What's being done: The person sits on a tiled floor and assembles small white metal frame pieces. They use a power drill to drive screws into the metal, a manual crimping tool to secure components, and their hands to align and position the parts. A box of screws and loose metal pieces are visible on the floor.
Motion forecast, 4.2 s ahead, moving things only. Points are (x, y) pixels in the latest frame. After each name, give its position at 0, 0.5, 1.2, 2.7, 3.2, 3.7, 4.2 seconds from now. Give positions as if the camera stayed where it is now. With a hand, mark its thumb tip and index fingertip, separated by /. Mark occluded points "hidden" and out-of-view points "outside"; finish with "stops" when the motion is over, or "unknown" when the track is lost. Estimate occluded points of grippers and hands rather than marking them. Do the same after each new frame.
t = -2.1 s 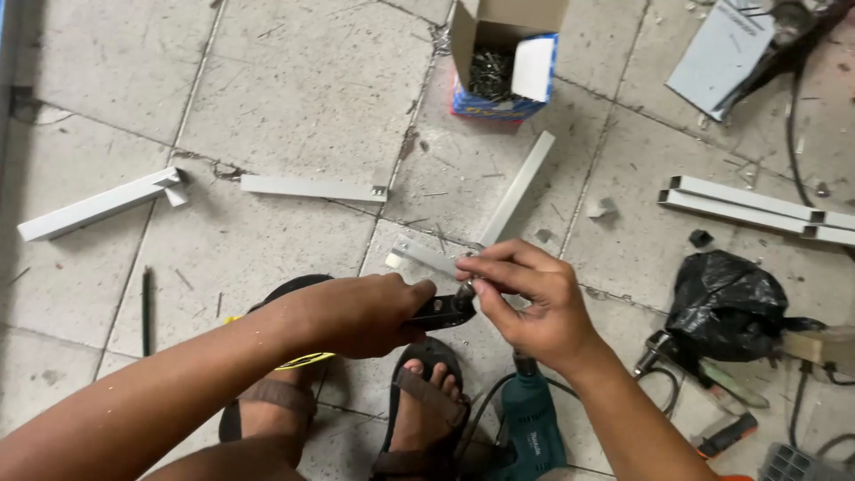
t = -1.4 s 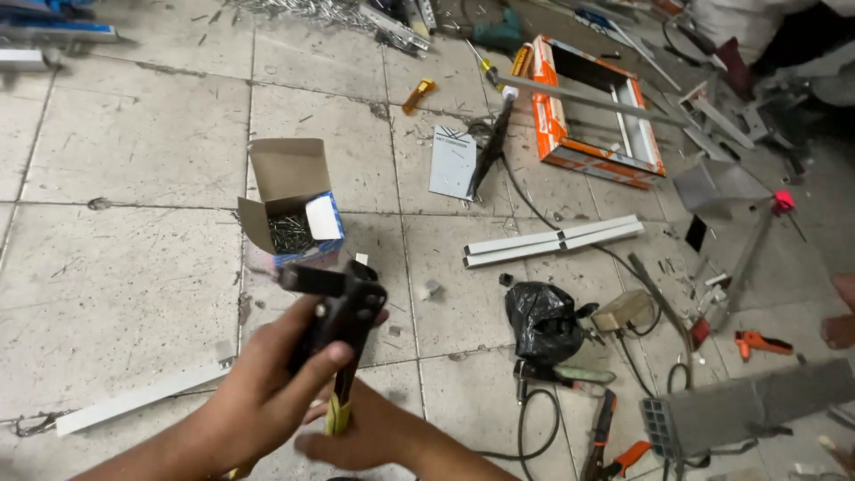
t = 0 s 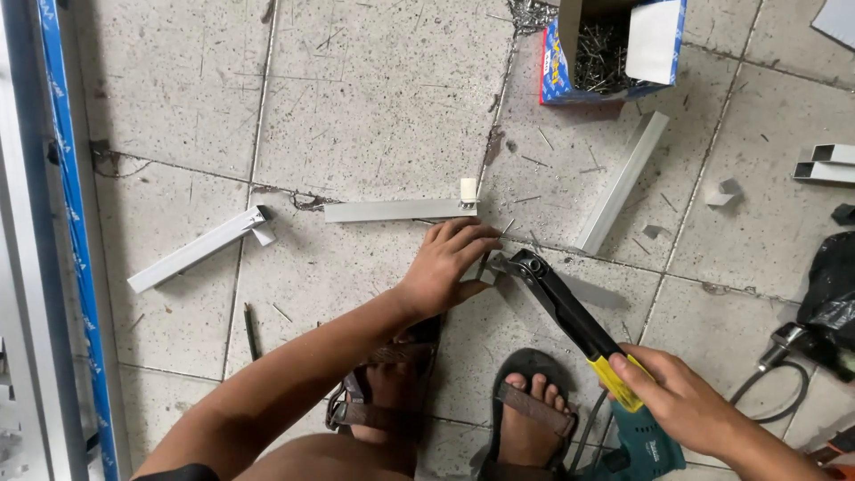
black rivet gun with yellow grips: (577, 325) (567, 316) (555, 317) (561, 342) (561, 339) (566, 323) (769, 352)
white metal tube with riveted bracket: (568, 285) (564, 284) (556, 282) (568, 297) (569, 294) (546, 337) (556, 318)
left hand: (490, 290)/(502, 244) (491, 283)/(498, 244) (485, 288)/(495, 248) (519, 323)/(536, 308) (519, 320)/(533, 308) (535, 324)/(553, 303) (509, 339)/(522, 307)
right hand: (620, 362)/(609, 369) (608, 351)/(608, 347) (591, 354)/(603, 346) (572, 395)/(597, 352) (578, 410)/(585, 363) (572, 366)/(583, 359) (793, 426)/(787, 417)

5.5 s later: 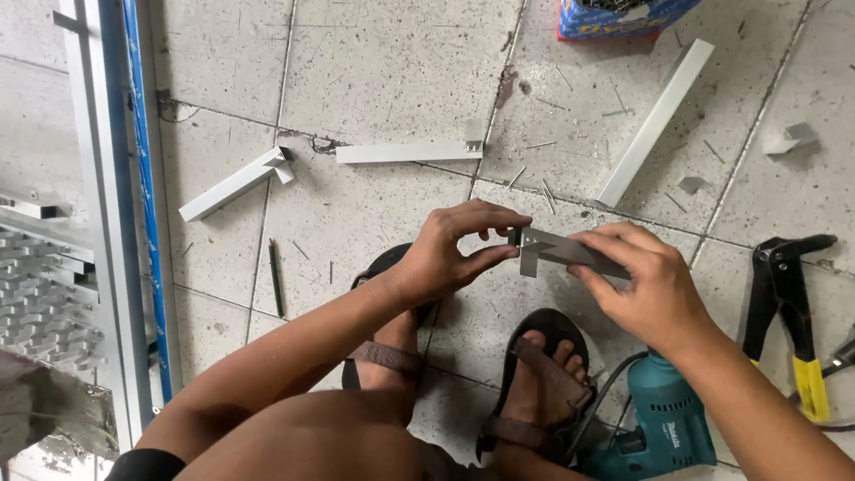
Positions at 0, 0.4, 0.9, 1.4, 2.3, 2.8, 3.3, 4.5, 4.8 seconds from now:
white metal tube with riveted bracket: (572, 254) (507, 215) (382, 183) (380, 167) (350, 139) stops
plain white square metal tube: (655, 123) (655, 123) (655, 123) (655, 123) (495, 231) (505, 233) (484, 181) (524, 189) (507, 205)
left hand: (519, 252)/(524, 220) (501, 235)/(504, 206) (421, 196)/(417, 174) (407, 178)/(404, 131) (460, 239)/(470, 175) (482, 237)/(474, 194) (407, 147)/(408, 132) (498, 212)/(488, 149) (490, 226)/(483, 172)
right hand: (577, 271)/(577, 240) (481, 291)/(478, 270) (540, 271)/(531, 249) (582, 239)/(579, 212) (529, 255)/(530, 231) (530, 263)/(523, 235) (535, 236)/(544, 184) (552, 203)/(557, 184) (520, 224)/(524, 200)

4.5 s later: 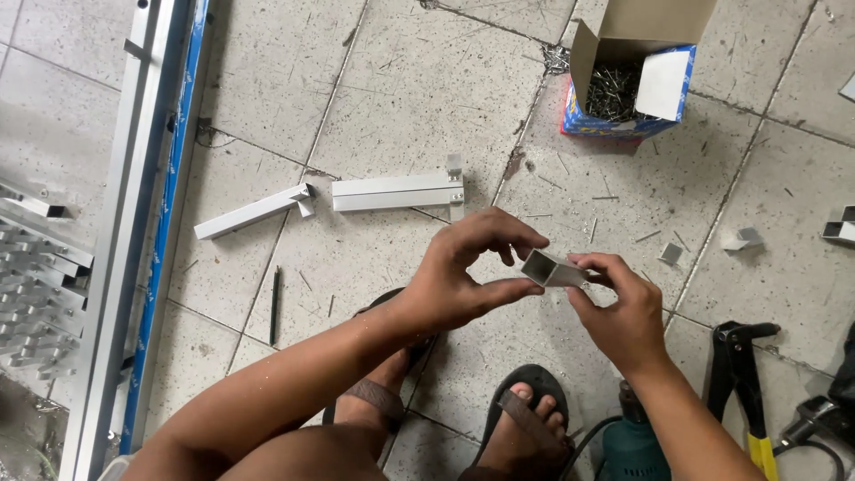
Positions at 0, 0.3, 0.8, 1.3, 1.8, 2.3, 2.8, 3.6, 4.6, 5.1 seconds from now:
plain white square metal tube: (558, 273) (542, 284) (512, 306) (531, 314) (536, 315) (536, 316) (541, 316) (457, 277) (442, 274) (441, 282)
small metal angle bracket: (671, 253) (671, 253) (671, 253) (630, 285) (479, 290) (478, 292) (476, 291) (506, 295) (505, 302) (507, 310)
left hand: (544, 292)/(542, 241) (538, 303)/(536, 258) (464, 285)/(463, 272) (474, 306)/(485, 284) (492, 305)/(492, 288) (492, 302)/(488, 288) (493, 303)/(490, 283) (510, 308)/(512, 282) (511, 303)/(506, 302) (502, 316)/(512, 306)
right hand: (574, 285)/(581, 270) (542, 299)/(549, 279) (604, 303)/(605, 282) (643, 295)/(646, 280) (506, 304)/(505, 298) (506, 308)/(508, 299) (502, 306)/(501, 303) (535, 315)/(532, 305) (523, 318)/(526, 314) (523, 330)/(524, 320)

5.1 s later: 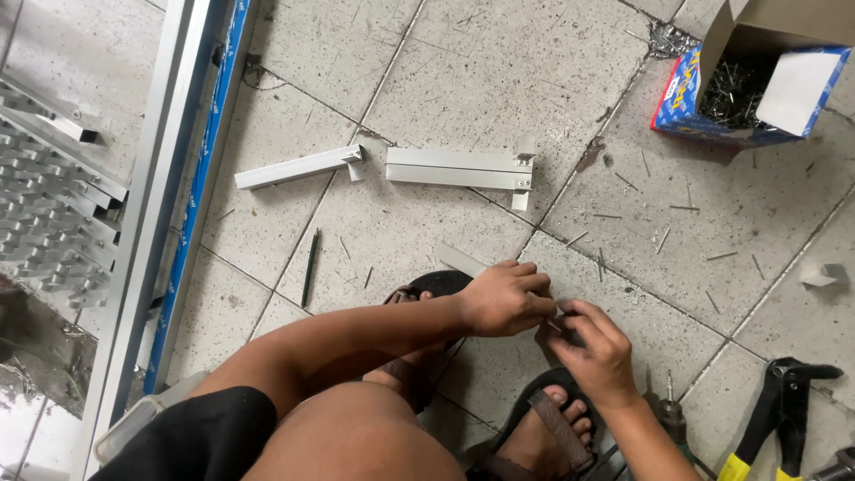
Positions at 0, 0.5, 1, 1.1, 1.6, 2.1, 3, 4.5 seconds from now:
white metal tube with riveted bracket: (458, 178) (458, 178) (473, 174) (475, 173) (485, 186) (528, 218) (486, 119) (486, 218)
plain white square metal tube: (481, 271) (501, 284) (500, 284) (501, 284) (502, 284) (508, 289) (497, 286) (499, 287)
left hand: (539, 316)/(551, 307) (479, 204)/(485, 126) (484, 188)/(494, 132) (487, 197)/(501, 161) (488, 194)/(506, 163) (517, 196)/(505, 191) (500, 120)/(487, 99) (510, 226)/(504, 194)

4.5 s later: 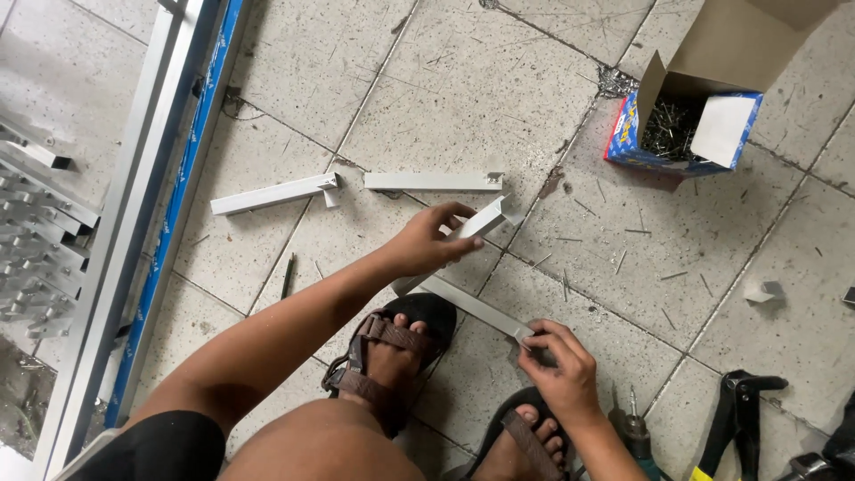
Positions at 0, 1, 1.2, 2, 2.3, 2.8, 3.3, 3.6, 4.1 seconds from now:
white metal tube with riveted bracket: (457, 240) (446, 222) (445, 222) (430, 199) (422, 198) (432, 199) (424, 209) (424, 219) (420, 201)
left hand: (478, 247)/(473, 218) (444, 232)/(451, 208) (445, 231)/(451, 208) (447, 212)/(444, 160) (439, 207)/(443, 165) (453, 209)/(447, 169) (445, 224)/(460, 213) (449, 227)/(458, 210) (453, 208)/(460, 197)

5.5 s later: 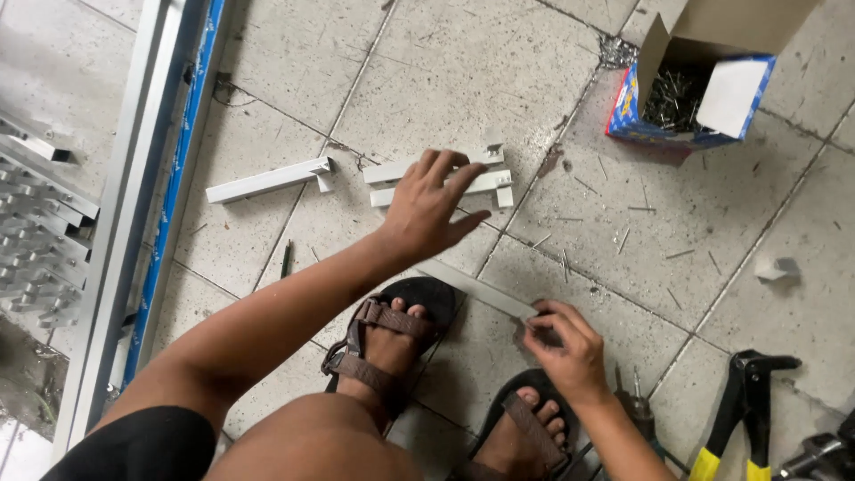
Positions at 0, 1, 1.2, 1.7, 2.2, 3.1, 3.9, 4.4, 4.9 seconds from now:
small metal angle bracket: (530, 319) (547, 322) (546, 325) (541, 324) (539, 324) (538, 324) (546, 328) hidden hidden
teal power drill: (648, 448) (648, 448) outside outside (668, 458) (666, 410) (637, 372) (626, 357) (613, 355)
left hand: (487, 210)/(484, 164) (534, 323)/(541, 320) (531, 324)/(541, 322) (527, 327)/(537, 320) (526, 325)/(534, 320) (526, 322)/(532, 317) (538, 326)/(542, 330) (525, 335)/(546, 319) (523, 327)/(535, 318)
right hand: (529, 334)/(533, 325) outside outside outside outside outside/(708, 409) unknown

